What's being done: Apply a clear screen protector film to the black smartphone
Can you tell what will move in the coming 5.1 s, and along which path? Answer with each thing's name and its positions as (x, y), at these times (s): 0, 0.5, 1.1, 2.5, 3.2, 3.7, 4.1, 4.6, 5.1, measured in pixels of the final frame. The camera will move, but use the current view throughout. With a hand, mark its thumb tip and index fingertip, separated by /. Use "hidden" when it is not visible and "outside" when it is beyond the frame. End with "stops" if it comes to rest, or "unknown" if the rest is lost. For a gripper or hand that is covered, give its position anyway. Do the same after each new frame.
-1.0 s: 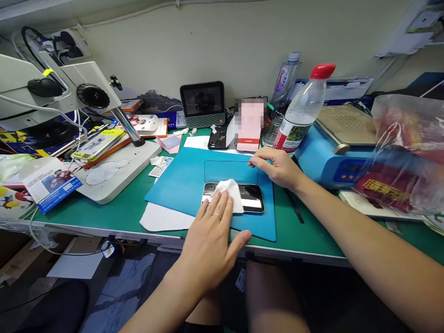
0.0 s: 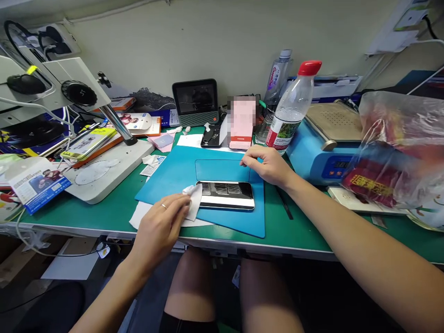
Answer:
clear screen protector: (222, 170) (223, 170) (219, 170) (230, 170) (231, 168) (227, 175) (223, 184) (224, 193) (225, 194)
white cleaning wipe: (193, 200) (169, 184) (177, 193) (177, 193) (177, 193) (177, 193) (177, 193) hidden hidden
left hand: (189, 208)/(193, 202) (165, 184)/(165, 189) (211, 147)/(217, 161) (213, 165)/(225, 171) (210, 162)/(221, 171) (212, 177)/(218, 171) (210, 199)/(217, 175) (211, 202)/(217, 182) (211, 204)/(217, 184)
right hand: (244, 159)/(243, 168) (243, 157)/(242, 167) (242, 159)/(241, 170) (251, 159)/(245, 164) (250, 159)/(243, 163) (246, 173)/(238, 166) (248, 195)/(233, 167) (246, 205)/(234, 180) (246, 207)/(234, 181)

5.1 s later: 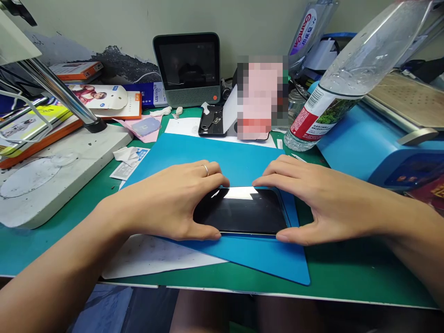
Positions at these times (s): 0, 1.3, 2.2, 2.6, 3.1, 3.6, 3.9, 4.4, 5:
left hand: (220, 230)/(226, 194) (220, 229)/(226, 197) (220, 229)/(227, 199) (220, 229)/(225, 201) (221, 229)/(227, 200) (221, 228)/(226, 202) (221, 231)/(229, 200) (191, 183)/(196, 183) (209, 217)/(218, 193)
right hand: (274, 232)/(253, 190) (278, 246)/(253, 193) (277, 245)/(253, 194) (277, 245)/(253, 193) (278, 245)/(253, 194) (277, 244)/(253, 195) (279, 246)/(252, 193) (376, 211)/(266, 170) (349, 183)/(265, 181)

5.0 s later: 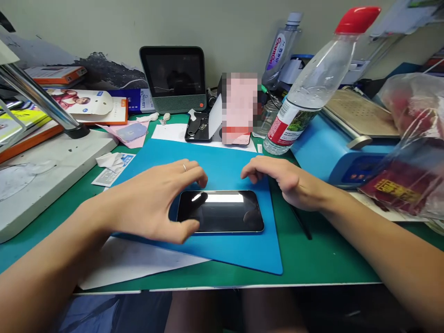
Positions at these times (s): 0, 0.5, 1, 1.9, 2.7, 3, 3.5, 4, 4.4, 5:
white cleaning wipe: hidden hidden (148, 208) (205, 209) (213, 205) (182, 211) (180, 203) (199, 202) (269, 208) (188, 201)
left hand: (191, 218)/(200, 194) (204, 229)/(222, 197) (156, 199)/(159, 196) (202, 202)/(198, 209) (209, 198)/(202, 206) (180, 201)/(171, 211) (180, 195)/(171, 202) (196, 194)/(191, 202) (252, 196)/(252, 205) (183, 196)/(177, 207)
right hand: (299, 180)/(244, 182) (302, 176)/(240, 180) (286, 165)/(236, 173) (285, 163)/(235, 172) (283, 161)/(231, 165) (287, 160)/(230, 160) (284, 158)/(229, 160) (287, 160)/(229, 157) (287, 162)/(231, 149) (257, 181)/(232, 161)

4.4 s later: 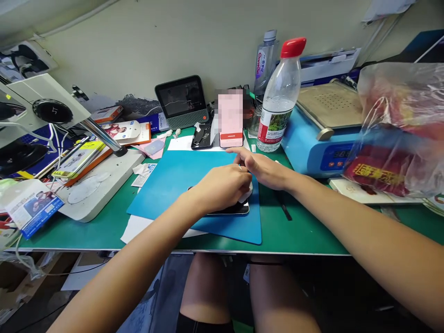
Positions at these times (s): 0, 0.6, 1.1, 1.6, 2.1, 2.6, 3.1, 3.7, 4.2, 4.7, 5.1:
white cleaning wipe: (246, 192) (189, 191) (227, 197) (198, 185) (247, 191) (205, 203) (212, 208) (242, 212) (239, 211) (204, 210) (180, 208)
left hand: (241, 187)/(242, 194) (188, 190)/(184, 197) (223, 190)/(223, 197) (197, 185)/(196, 192) (237, 187)/(240, 193) (203, 199)/(200, 208) (213, 207)/(208, 217) (238, 209)/(234, 220) (232, 209)/(232, 218) (202, 208)/(200, 218) (178, 210)/(178, 220)
right hand: (249, 157)/(223, 152) (231, 173)/(225, 161) (240, 160)/(228, 166) (239, 161)/(227, 167) (241, 160)/(226, 169) (240, 159)/(226, 169) (241, 158)/(227, 171) (242, 159)/(226, 171) (241, 158)/(225, 170) (238, 160)/(225, 169) (235, 160)/(223, 169)

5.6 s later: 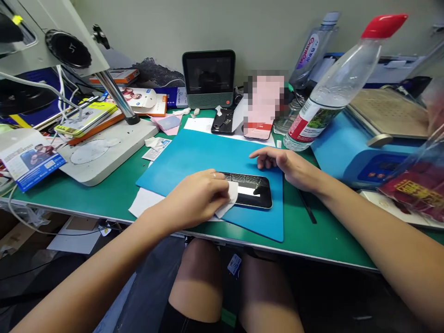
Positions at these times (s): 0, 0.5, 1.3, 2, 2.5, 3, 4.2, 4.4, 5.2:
white cleaning wipe: (228, 199) (243, 175) (212, 158) (234, 154) (203, 163) (201, 161) hidden hidden hidden
left hand: (226, 196)/(223, 205) (239, 175)/(241, 182) (220, 152)/(214, 155) (236, 152)/(234, 154) (198, 164)/(191, 165) (194, 167)/(194, 160) (203, 197)/(202, 172) stops
right hand: (281, 151)/(249, 161) (286, 150)/(249, 162) (260, 168)/(255, 169) (269, 151)/(259, 149) (259, 164)/(254, 165) (214, 165)/(209, 170) (211, 167)/(209, 173) (212, 167)/(209, 173) (208, 170)/(206, 173)

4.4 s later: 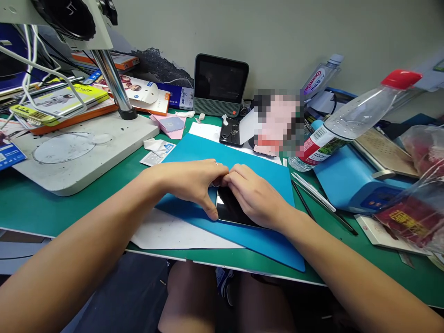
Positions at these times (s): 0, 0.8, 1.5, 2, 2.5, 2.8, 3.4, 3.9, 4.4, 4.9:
left hand: (221, 219)/(219, 189) (220, 219)/(216, 188) (218, 219)/(219, 190) (217, 219)/(220, 192) (219, 220)/(219, 191) (217, 218)/(217, 190) (223, 224)/(227, 195) (221, 221)/(220, 190) (220, 220)/(218, 187) (225, 221)/(218, 187)
right hand: (229, 184)/(224, 189) (225, 187)/(219, 188) (220, 192)/(220, 190) (219, 196)/(222, 190) (220, 199)/(223, 189) (221, 200)/(223, 189) (228, 199)/(230, 192) (234, 189)/(221, 188) (234, 187)/(223, 189) (233, 182)/(227, 188)

